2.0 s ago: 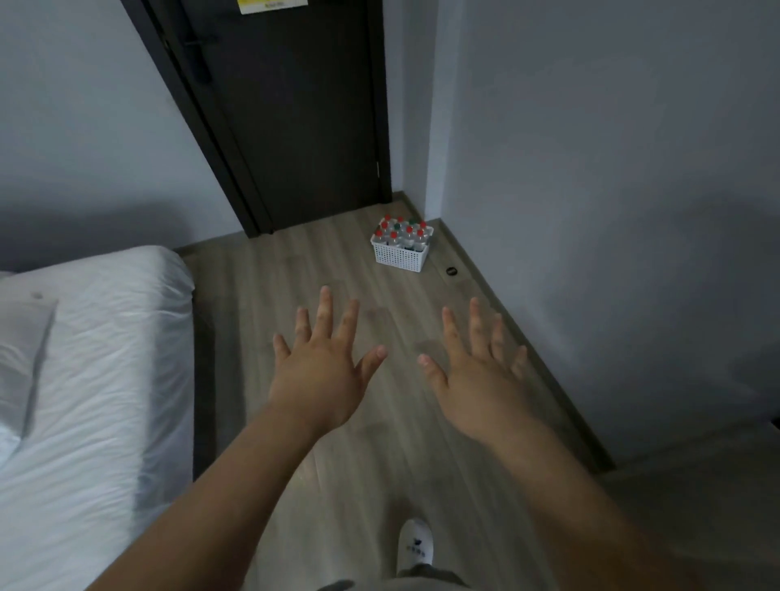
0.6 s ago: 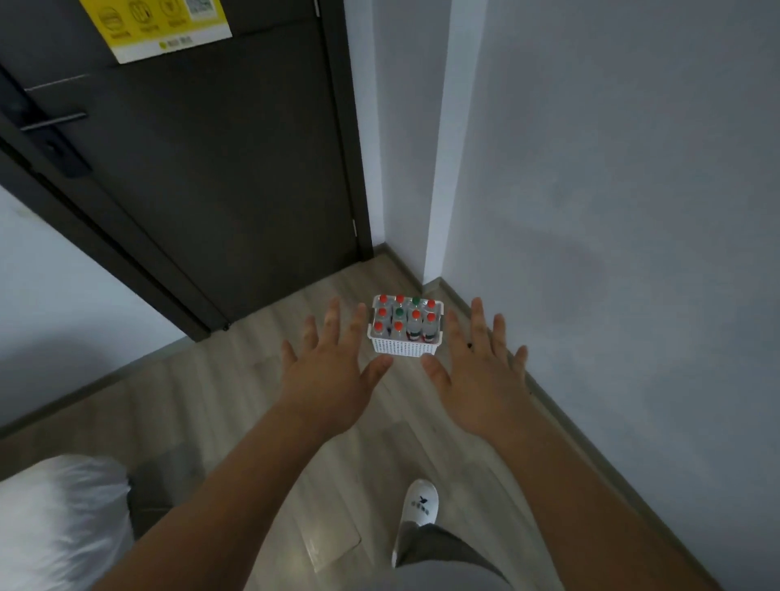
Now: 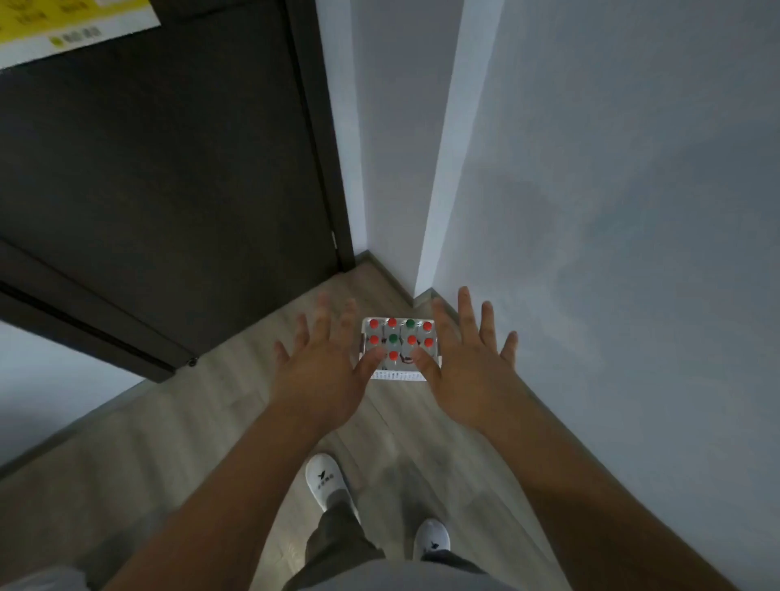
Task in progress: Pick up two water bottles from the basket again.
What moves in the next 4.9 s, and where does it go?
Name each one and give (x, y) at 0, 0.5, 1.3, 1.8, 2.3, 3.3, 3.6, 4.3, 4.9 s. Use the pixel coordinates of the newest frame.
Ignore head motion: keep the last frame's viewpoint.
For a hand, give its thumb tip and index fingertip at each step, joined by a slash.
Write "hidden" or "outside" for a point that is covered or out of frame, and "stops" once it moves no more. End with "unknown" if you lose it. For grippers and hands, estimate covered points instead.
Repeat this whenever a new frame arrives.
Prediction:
red-capped water bottle: (374, 363) (374, 363) (374, 363) (374, 363) (375, 362) (374, 350) stops
left hand: (380, 345)/(349, 296) (351, 279)/(339, 243) (385, 351)/(377, 326) (381, 360)/(378, 335) (377, 364)/(379, 355) (379, 342)/(378, 336) (379, 338)/(376, 331) (381, 345)/(385, 337) (381, 367)/(382, 350)
right hand: (411, 343)/(437, 297) (377, 287)/(404, 252) (390, 351)/(400, 328) (384, 359)/(391, 335) (389, 362)/(392, 352) (393, 337)/(395, 331) (395, 336)/(394, 331) (387, 348)/(394, 330) (388, 361)/(391, 346)

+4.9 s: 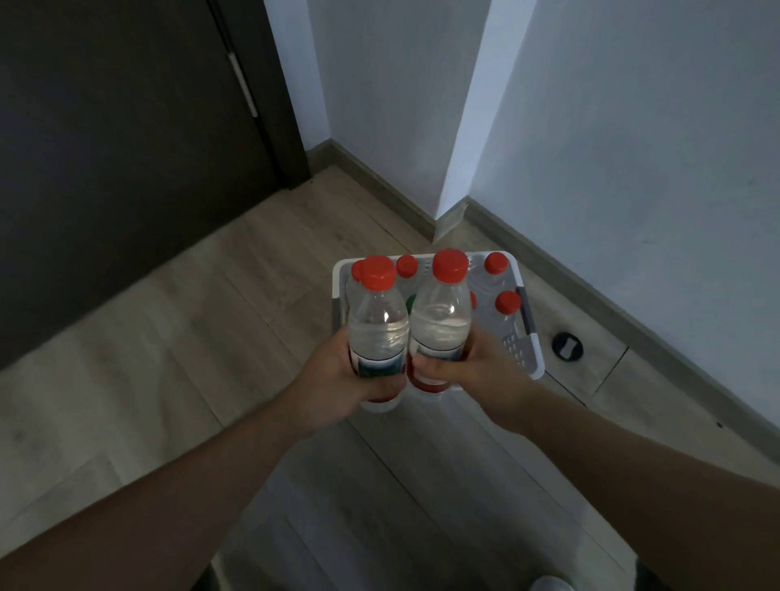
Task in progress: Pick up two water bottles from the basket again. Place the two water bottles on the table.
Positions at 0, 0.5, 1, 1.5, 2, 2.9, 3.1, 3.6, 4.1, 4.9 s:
red-capped water bottle: (379, 339) (363, 292) (377, 323) (382, 346) (428, 435) hidden hidden hidden hidden hidden
red-capped water bottle: (440, 325) (475, 291) (503, 261) (505, 288) (618, 359) hidden hidden hidden hidden hidden
left hand: (397, 386)/(393, 337) (408, 316)/(383, 280) (384, 357)/(380, 303) (381, 367)/(397, 305) (399, 486)/(433, 385) unknown
right hand: (417, 368)/(417, 322) (427, 313)/(445, 274) (465, 294)/(506, 250) (497, 317)/(504, 257) (603, 407)/(614, 318) unknown

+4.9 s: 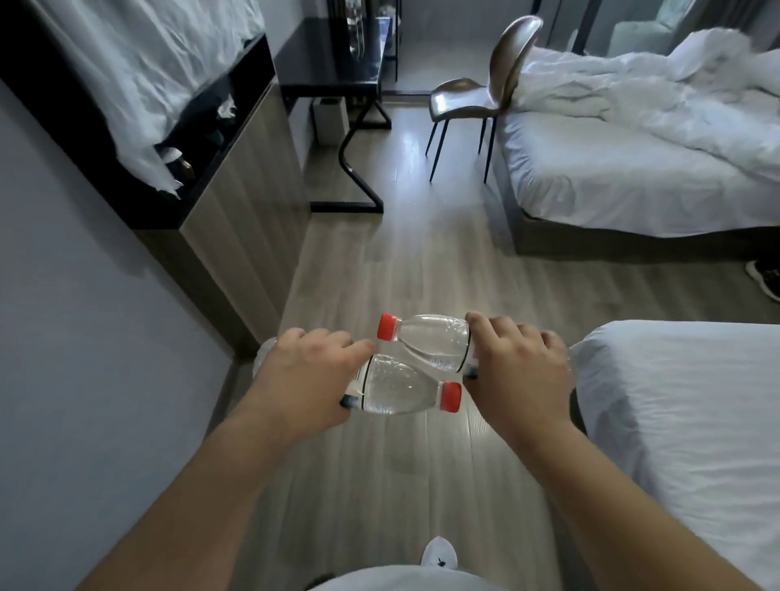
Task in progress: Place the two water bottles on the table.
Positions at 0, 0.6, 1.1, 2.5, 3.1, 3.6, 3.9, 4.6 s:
red-capped water bottle: (360, 381) (396, 249) (402, 168) (424, 41) (423, 19) (412, 11) (399, 0) outside
red-capped water bottle: (473, 346) (487, 235) (476, 164) (469, 42) (460, 18) (442, 9) outside outside
left hand: (333, 418)/(356, 364) (371, 269)/(392, 240) (381, 178)/(400, 159) (415, 45)/(424, 35) (418, 24)/(423, 14) (411, 13)/(413, 5) (397, 1)/outside outside
right hand: (488, 375)/(482, 329) (494, 252)/(493, 216) (476, 175)/(481, 145) (467, 49)/(471, 30) (462, 22)/(462, 6) (445, 13)/(443, 0) (429, 2)/outside outside

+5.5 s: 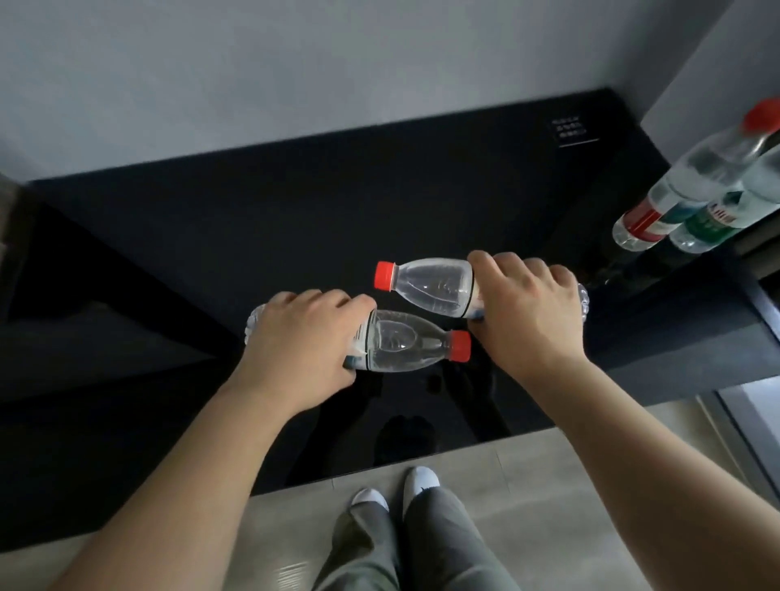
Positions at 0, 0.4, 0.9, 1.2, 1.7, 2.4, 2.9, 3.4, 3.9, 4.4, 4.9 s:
red-capped water bottle: (361, 339) (377, 368) (400, 407) (422, 402) (440, 370) (441, 350) (463, 413) (448, 371) (486, 327) (541, 251) (554, 215)
red-capped water bottle: (479, 290) (476, 316) (519, 339) (556, 364) (551, 341) (542, 341) (551, 386) (543, 370) (572, 315) (612, 251) (623, 220)
left hand: (353, 366)/(371, 314) (369, 390)/(382, 352) (391, 434)/(412, 393) (430, 435)/(429, 385) (482, 409)/(455, 340) (475, 378)/(455, 343) (485, 408)/(483, 353) (443, 393)/(483, 332) (499, 345)/(530, 282) (537, 281)/(582, 209) (552, 245)/(594, 176)
right hand: (482, 317)/(483, 261) (474, 338)/(478, 296) (513, 367)/(520, 317) (503, 397)/(534, 341) (512, 380)/(514, 323) (506, 392)/(503, 331) (510, 390)/(625, 320) (511, 371)/(551, 319) (543, 324)/(586, 262) (591, 266)/(627, 201) (601, 236)/(630, 173)

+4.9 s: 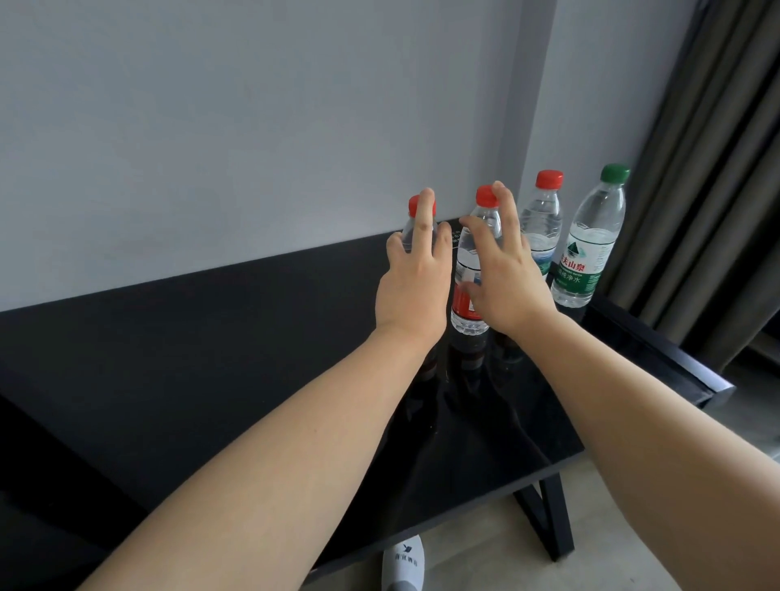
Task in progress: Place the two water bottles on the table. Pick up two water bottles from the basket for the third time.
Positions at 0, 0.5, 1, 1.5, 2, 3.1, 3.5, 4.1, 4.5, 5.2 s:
left hand: (429, 300)/(435, 229) (432, 290)/(435, 224) (422, 298)/(431, 198) (341, 418)/(286, 330) (220, 539)/(165, 436) outside unknown
right hand: (470, 286)/(464, 225) (468, 285)/(463, 222) (480, 277)/(507, 197) (442, 412)/(489, 330) (314, 502)/(364, 396) outside unknown

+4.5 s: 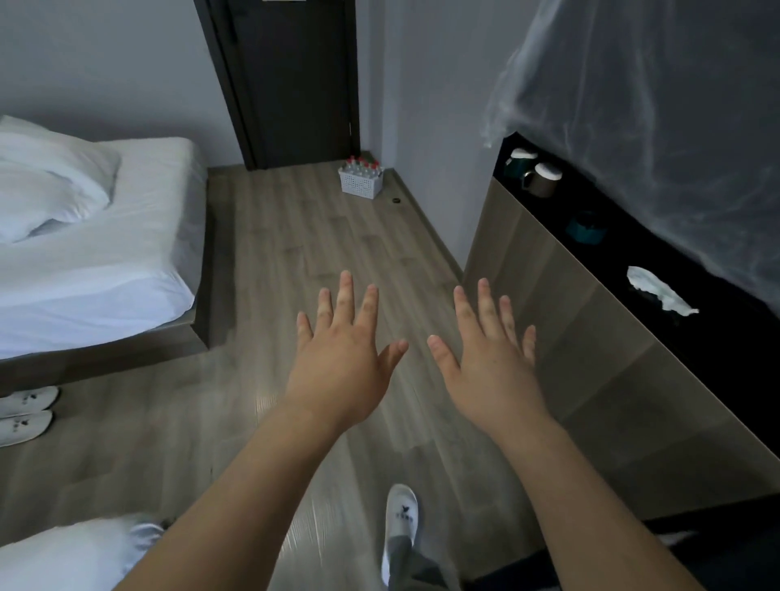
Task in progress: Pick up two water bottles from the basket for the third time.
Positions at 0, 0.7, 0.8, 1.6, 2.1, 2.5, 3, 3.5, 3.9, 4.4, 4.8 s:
left hand: (404, 334)/(369, 276) (343, 164)/(319, 139) (334, 155)/(310, 132) (308, 94)/(298, 78) (300, 59)/(291, 45) (292, 53)/(285, 41) (296, 42)/(294, 33) (316, 34)/(314, 25) (325, 37)/(324, 30) (335, 59)/(337, 55) (342, 111)/(346, 104)
right hand: (435, 332)/(463, 281) (375, 156)/(390, 131) (364, 147)/(379, 122) (323, 94)/(338, 80) (318, 56)/(331, 44) (306, 49)/(319, 40) (307, 40)/(322, 35) (325, 29)/(339, 32) (333, 33)/(346, 33) (337, 58)/(349, 56) (346, 107)/(355, 102)

